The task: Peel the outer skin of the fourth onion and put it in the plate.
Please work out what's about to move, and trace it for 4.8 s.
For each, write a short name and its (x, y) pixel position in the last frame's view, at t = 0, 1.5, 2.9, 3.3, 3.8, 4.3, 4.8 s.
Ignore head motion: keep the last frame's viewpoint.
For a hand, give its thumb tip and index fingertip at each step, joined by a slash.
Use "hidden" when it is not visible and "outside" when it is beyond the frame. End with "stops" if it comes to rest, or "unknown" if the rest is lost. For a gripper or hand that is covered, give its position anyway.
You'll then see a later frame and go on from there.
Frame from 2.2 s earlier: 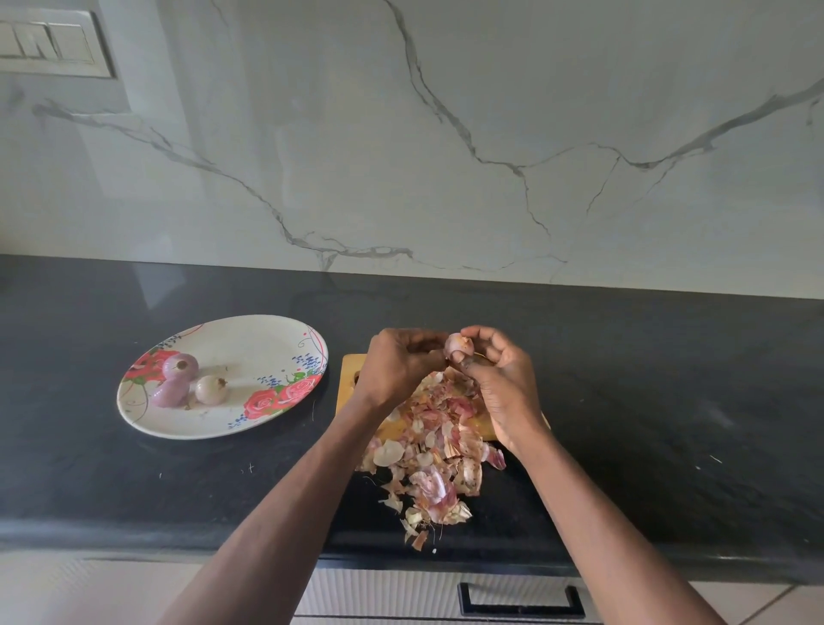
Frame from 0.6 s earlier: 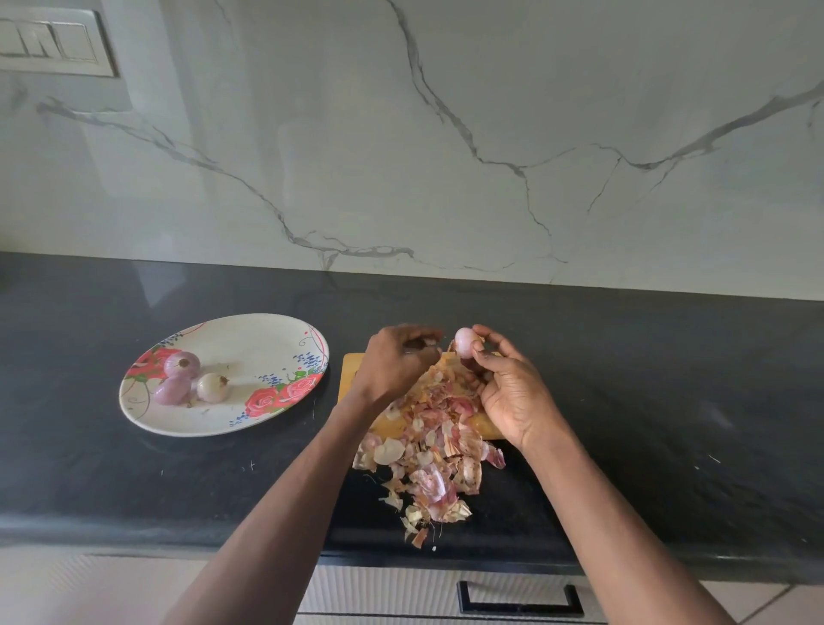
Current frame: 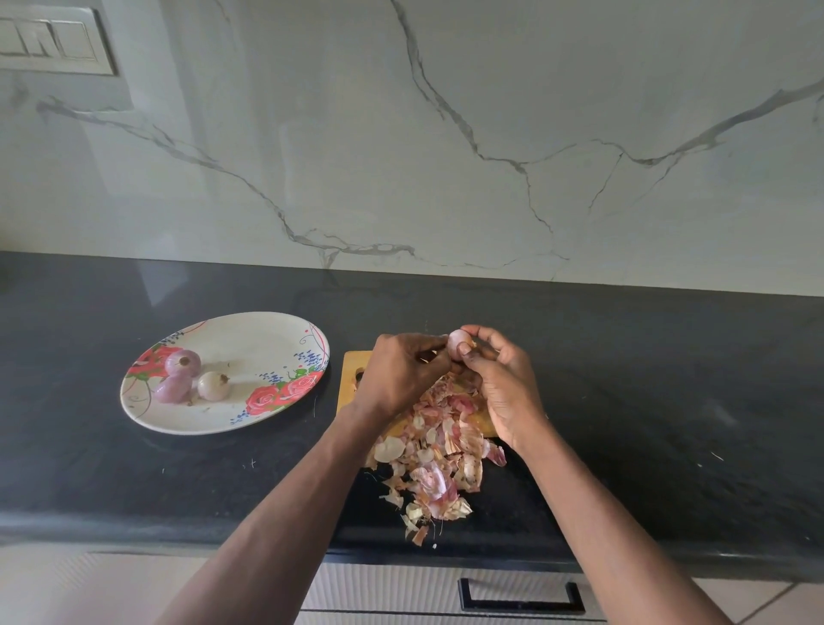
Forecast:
left hand: (449, 348)/(450, 336) (448, 350)/(449, 354) (438, 349)/(442, 338) stops
right hand: (455, 346)/(458, 331) (452, 350)/(458, 333) (443, 359)/(439, 340) (446, 360)/(455, 336) (447, 365)/(451, 339) (447, 366)/(442, 347) (441, 367)/(447, 332)

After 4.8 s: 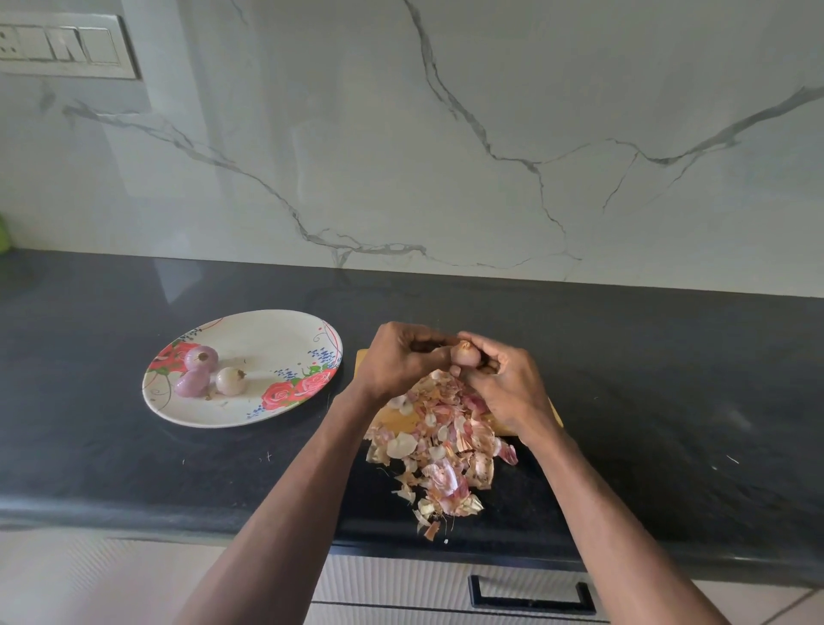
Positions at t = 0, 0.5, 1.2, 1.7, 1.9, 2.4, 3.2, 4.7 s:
left hand: (459, 352)/(459, 339) (444, 354)/(448, 354) (450, 347)/(451, 347) (448, 341)/(447, 342) (414, 326)/(420, 325) (432, 345)/(441, 325) (453, 352)/(460, 338) (464, 346)/(467, 334)
right hand: (453, 366)/(459, 331) (449, 376)/(445, 362) (459, 366)/(451, 351) (456, 364)/(449, 348) (456, 366)/(455, 345) (453, 365)/(463, 325) (451, 360)/(455, 338) (479, 335)/(463, 335)

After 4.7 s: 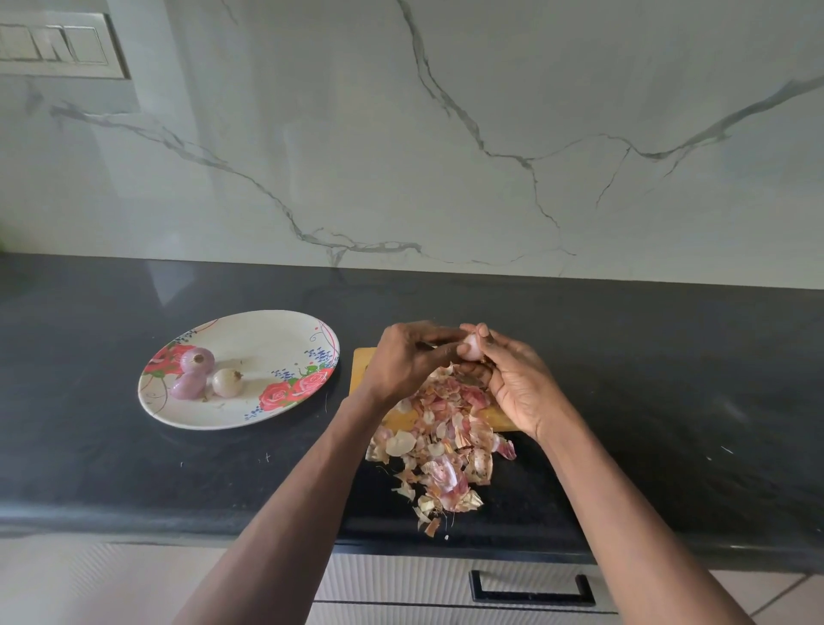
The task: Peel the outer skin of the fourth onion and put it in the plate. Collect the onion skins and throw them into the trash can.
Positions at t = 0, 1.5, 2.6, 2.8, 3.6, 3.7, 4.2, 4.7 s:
small red onion: (472, 347) (472, 338) (467, 344) (473, 333) (234, 347) (232, 348) (235, 363) (235, 363)
left hand: (460, 343)/(463, 331) (455, 336)/(460, 327) (426, 324)/(431, 311) (424, 314)/(431, 299) (191, 365)/(205, 364) (183, 369)/(194, 351) (196, 363)/(196, 341) (350, 361)/(350, 380)
right hand: (476, 331)/(460, 332) (479, 324)/(455, 343) (449, 362)/(456, 331) (455, 342)/(462, 315) (224, 355)/(238, 342) (226, 356)/(239, 342) (267, 346)/(253, 352) (517, 365)/(515, 379)

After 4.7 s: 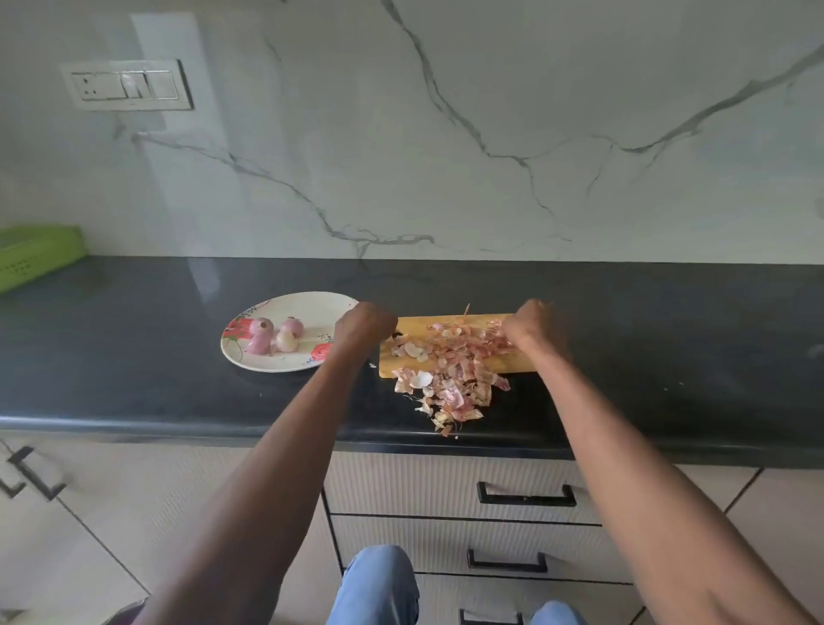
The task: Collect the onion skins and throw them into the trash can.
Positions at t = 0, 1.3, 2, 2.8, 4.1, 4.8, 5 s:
wooden cutting board: (457, 344) (469, 296) (542, 281) (599, 338) stops
left hand: (381, 321)/(381, 336) (386, 274)/(402, 280) (446, 223)/(457, 249) (525, 300)/(525, 317) (431, 297)/(426, 310) (406, 311)/(417, 330) (429, 319)/(440, 342)
right hand: (513, 323)/(511, 335) (541, 311)/(542, 305) (628, 304)/(612, 308) (643, 363)/(651, 369) (440, 306)/(442, 315) (457, 376)/(464, 326) (435, 417)/(459, 330)

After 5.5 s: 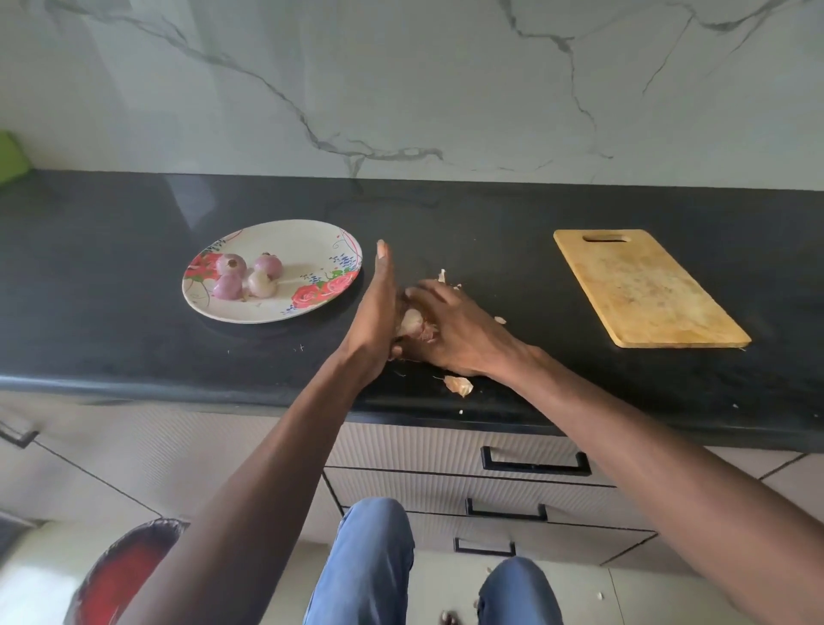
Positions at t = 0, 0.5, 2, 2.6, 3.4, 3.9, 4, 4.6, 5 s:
pile of onion skins: (417, 329) (418, 309) outside (146, 587) hidden hidden hidden hidden hidden
small onion skin scraps: (458, 384) (458, 384) (458, 384) (458, 384) (458, 384) (458, 384) (458, 384) (454, 337) (458, 321)
left hand: (393, 251)/(445, 285) (389, 260)/(396, 266) outside (58, 605)/(64, 606) outside (318, 334)/(328, 310) (375, 324)/(393, 296) (413, 330)/(365, 309) (427, 317)/(390, 311)
right hand: (397, 349)/(404, 291) (423, 332)/(427, 321) outside (138, 575)/(143, 578) (51, 535)/(20, 523) (375, 323)/(367, 322) (435, 321)/(420, 308) (436, 356)/(477, 344) (469, 327)/(489, 326)

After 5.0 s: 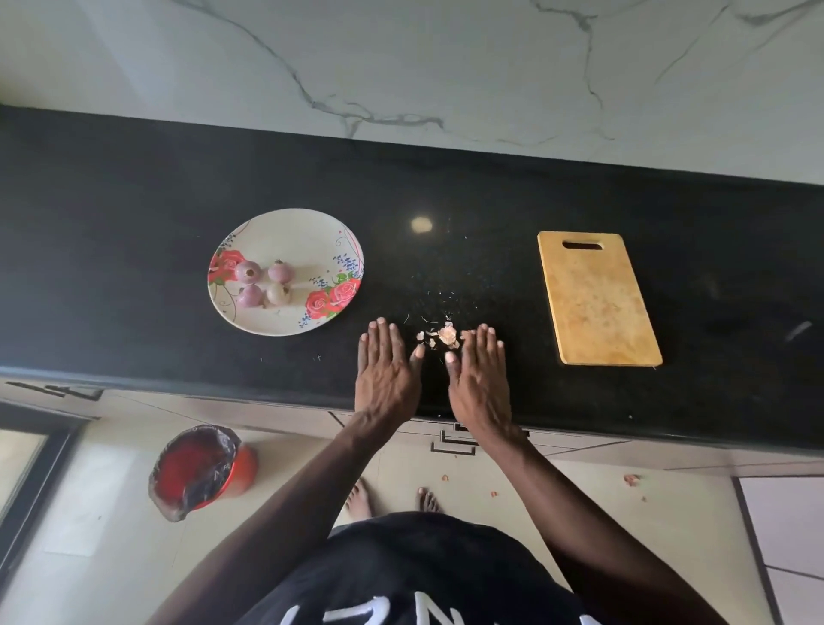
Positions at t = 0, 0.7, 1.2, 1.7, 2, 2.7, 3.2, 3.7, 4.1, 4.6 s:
small onion skin scraps: (444, 336) (436, 343) (430, 363) (422, 357) (417, 360) (407, 365) (362, 369) (310, 373) (265, 377) (96, 451)
left hand: (419, 346)/(389, 323) (401, 308)/(416, 277) (407, 367)/(430, 345) (381, 342)/(393, 322) (376, 338)/(388, 322) (375, 338)/(387, 324) (378, 338)/(388, 326) (379, 342)/(387, 334) (213, 379)/(225, 374) (58, 487)/(68, 485)
right hand: (451, 351)/(469, 335) (452, 302)/(453, 274) (442, 368)/(433, 344) (423, 356)/(444, 341) (422, 350)/(436, 332) (413, 383)/(404, 366) (460, 383)/(435, 360) (439, 370)/(431, 365) (263, 386)/(255, 375) (102, 458)/(83, 453)

